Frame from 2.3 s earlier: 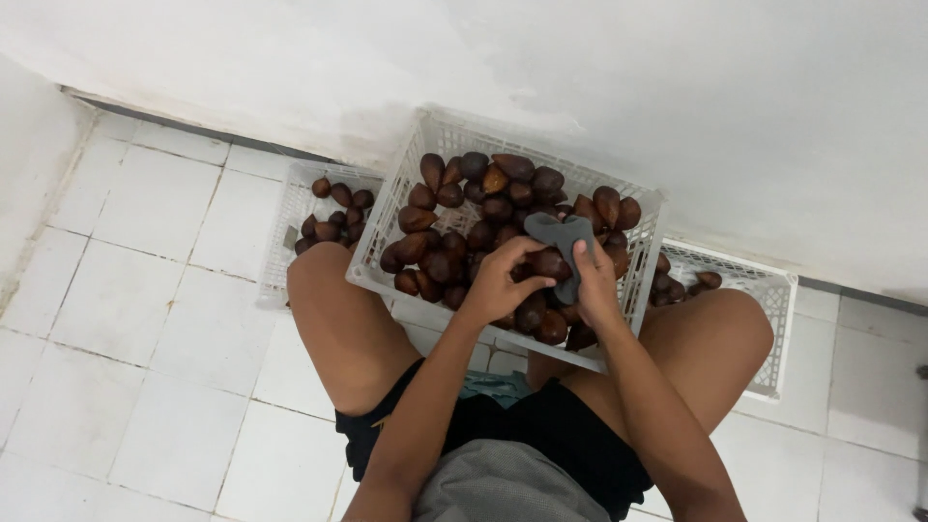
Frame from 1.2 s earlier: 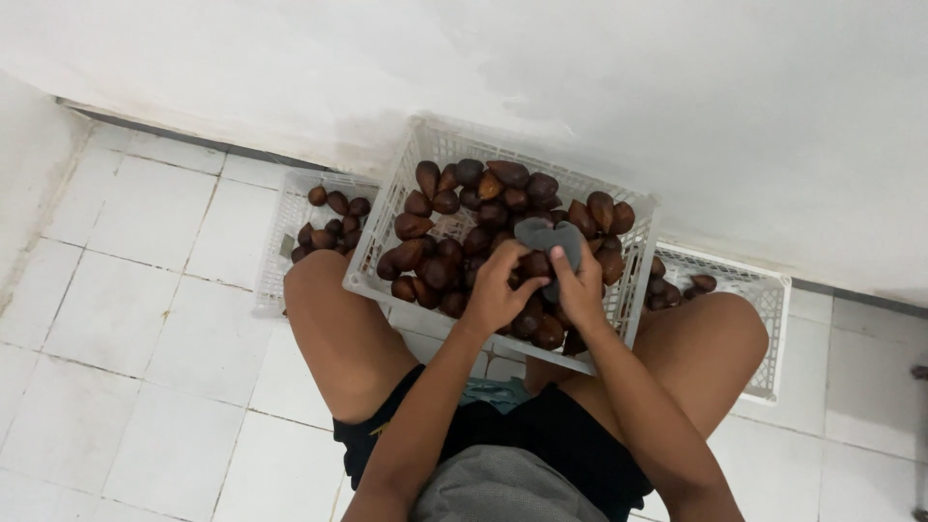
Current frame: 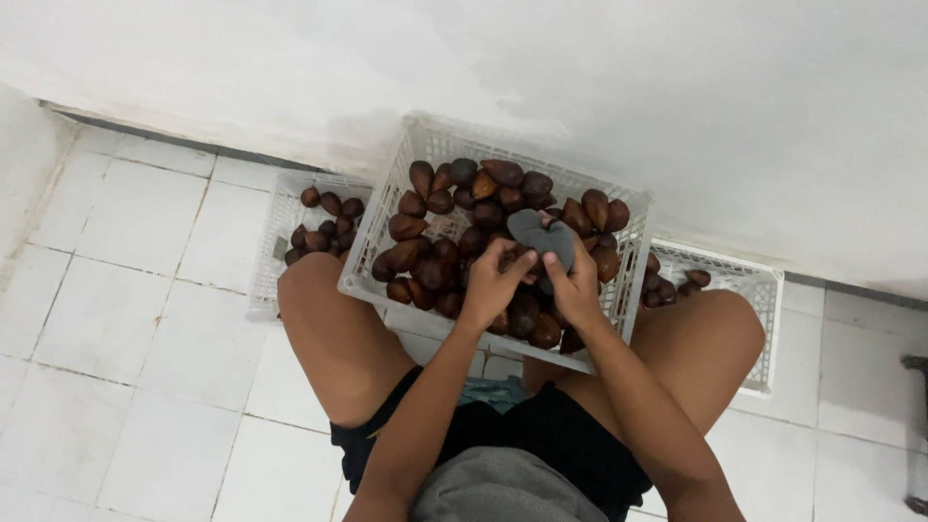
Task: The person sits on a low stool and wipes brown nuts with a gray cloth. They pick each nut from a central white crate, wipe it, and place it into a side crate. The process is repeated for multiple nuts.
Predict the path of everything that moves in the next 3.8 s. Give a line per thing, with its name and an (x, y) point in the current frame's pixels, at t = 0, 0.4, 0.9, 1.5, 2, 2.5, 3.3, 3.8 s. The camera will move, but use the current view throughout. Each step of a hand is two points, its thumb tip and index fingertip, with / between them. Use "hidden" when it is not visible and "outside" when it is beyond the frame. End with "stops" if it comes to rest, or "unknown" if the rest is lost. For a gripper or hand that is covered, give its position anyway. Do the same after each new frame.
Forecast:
gray cloth: (544, 239) (554, 242) (550, 241) (554, 242) (563, 263) (565, 264) (555, 256) (549, 255)
left hand: (536, 253)/(528, 253) (537, 270)/(536, 245) (536, 272)/(539, 252) (542, 274)/(535, 254) (534, 272)/(522, 239) (545, 279)/(539, 251) (535, 277)/(539, 259) (527, 270)/(519, 251)
right hand: (546, 241)/(540, 222) (564, 225)/(558, 227) (558, 224)/(550, 225) (571, 221)/(559, 223) (587, 244)/(578, 237) (580, 243)/(561, 244) (548, 272)/(558, 247) (541, 271)/(553, 244)

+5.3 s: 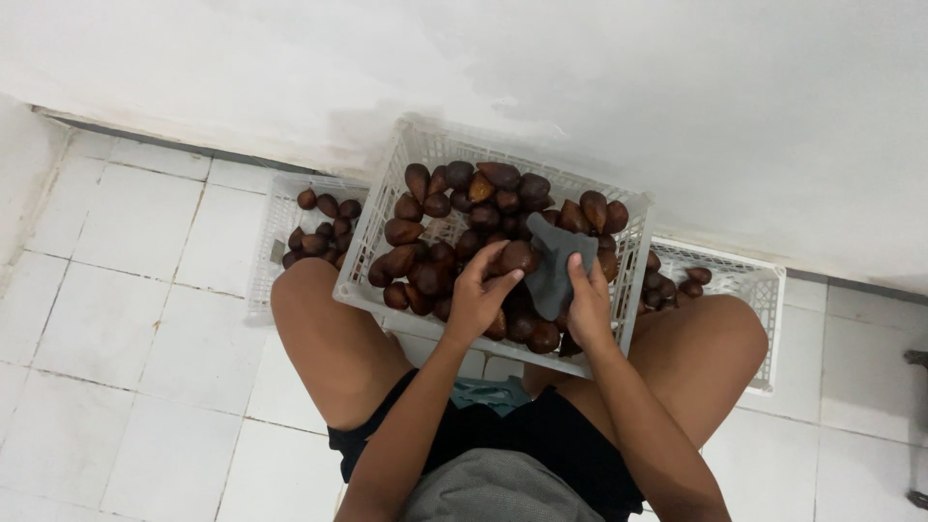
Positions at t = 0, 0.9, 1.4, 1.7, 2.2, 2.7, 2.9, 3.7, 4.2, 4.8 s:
gray cloth: (555, 261) (551, 263) (538, 271) (547, 264) (534, 269) (566, 261) (542, 264) (530, 268) (554, 262) (554, 265)
brown teardrop-shaped nut: (516, 258) (525, 276) (516, 280) (524, 278) (511, 281) (529, 267) (523, 276) (508, 278) (539, 288) (536, 283)
left hand: (522, 270)/(509, 242) (535, 292)/(524, 257) (534, 294)/(528, 262) (535, 294)/(524, 263) (533, 291)/(532, 265) (533, 281)/(523, 251) (542, 285)/(534, 262) (523, 277)/(522, 265) (545, 297)/(545, 273) (543, 296)/(542, 269)
right hand: (576, 256)/(580, 238) (548, 277)/(560, 248) (534, 287)/(541, 250) (552, 271)/(548, 258) (531, 292)/(537, 245) (576, 267)/(578, 253) (541, 272)/(546, 241) (528, 289)/(528, 249) (562, 274)/(555, 247) (568, 259)/(554, 252)

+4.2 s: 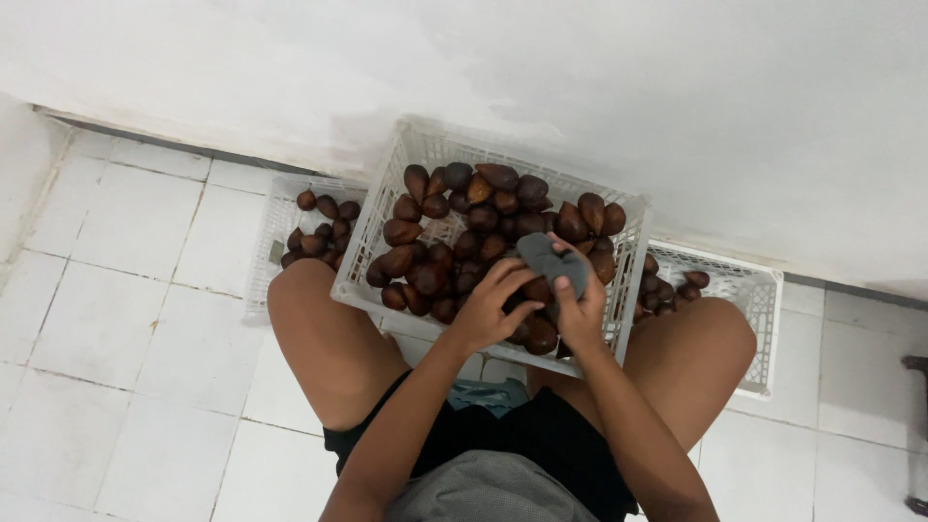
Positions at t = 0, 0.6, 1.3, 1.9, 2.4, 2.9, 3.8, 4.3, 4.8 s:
gray cloth: (552, 261) (552, 265) (534, 270) (556, 263) (542, 262) (550, 269) (539, 265) (555, 267) (568, 263)
brown teardrop-shaped nut: (536, 287) (534, 282) (517, 281) (530, 276) (516, 270) (528, 286) (511, 270) (530, 281) (520, 266)
left hand: (543, 296)/(543, 273) (541, 295)/(540, 269) (530, 297)/(511, 274) (533, 291)/(524, 256) (529, 283)/(517, 251) (539, 303)/(521, 273) (527, 285)/(506, 271) (538, 298)/(522, 273) (526, 283)/(506, 265)
right hand: (560, 274)/(553, 246) (566, 259)/(552, 252) (533, 283)/(542, 248) (571, 258)/(561, 245) (551, 268)/(544, 250) (562, 264)/(550, 265) (546, 273)/(542, 254) (573, 258)/(558, 257) (595, 255)/(584, 239)

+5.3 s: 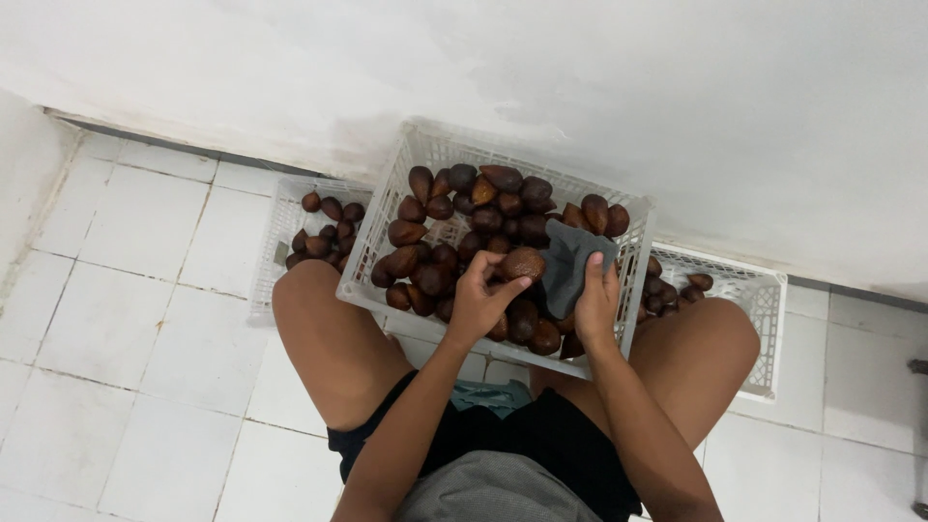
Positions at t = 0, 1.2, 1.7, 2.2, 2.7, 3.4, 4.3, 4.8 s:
gray cloth: (571, 262) (557, 261) (581, 257) (495, 229) (295, 209) (235, 213) (345, 270) (357, 269)
brown teardrop-shaped nut: (522, 265) (522, 265) (535, 272) (474, 265) (262, 222) (195, 224) hidden hidden
left hand: (530, 280)/(508, 265) (531, 281)/(512, 264) (539, 292)/(525, 258) (478, 274)/(477, 252) (289, 230)/(261, 197) (149, 206)/(184, 221) (174, 216)/(164, 204) (183, 206)/(170, 194)
right hand: (602, 256)/(590, 239) (568, 265)/(566, 242) (604, 246)/(588, 245) (500, 231)/(495, 240) (280, 199)/(295, 208) (206, 251)/(235, 200) (329, 251)/(353, 270) (339, 254)/(367, 276)

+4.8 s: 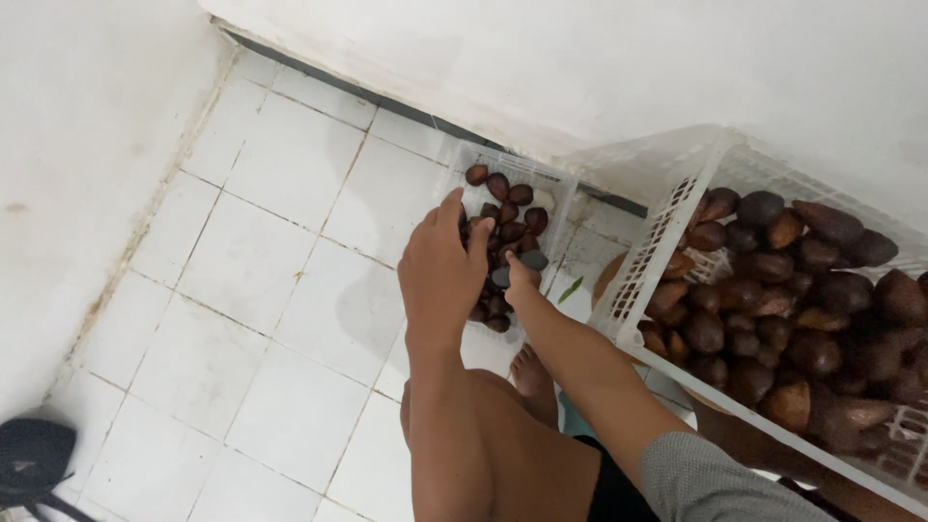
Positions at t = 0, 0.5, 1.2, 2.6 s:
gray cloth: (521, 267) (515, 264) (513, 241) outside
left hand: (491, 222)/(459, 196) (496, 223)/(465, 195) (534, 217)/(505, 209) (704, 280)/(691, 264)
right hand: (509, 248)/(525, 274) (506, 253)/(514, 264) (493, 256)/(492, 222) outside

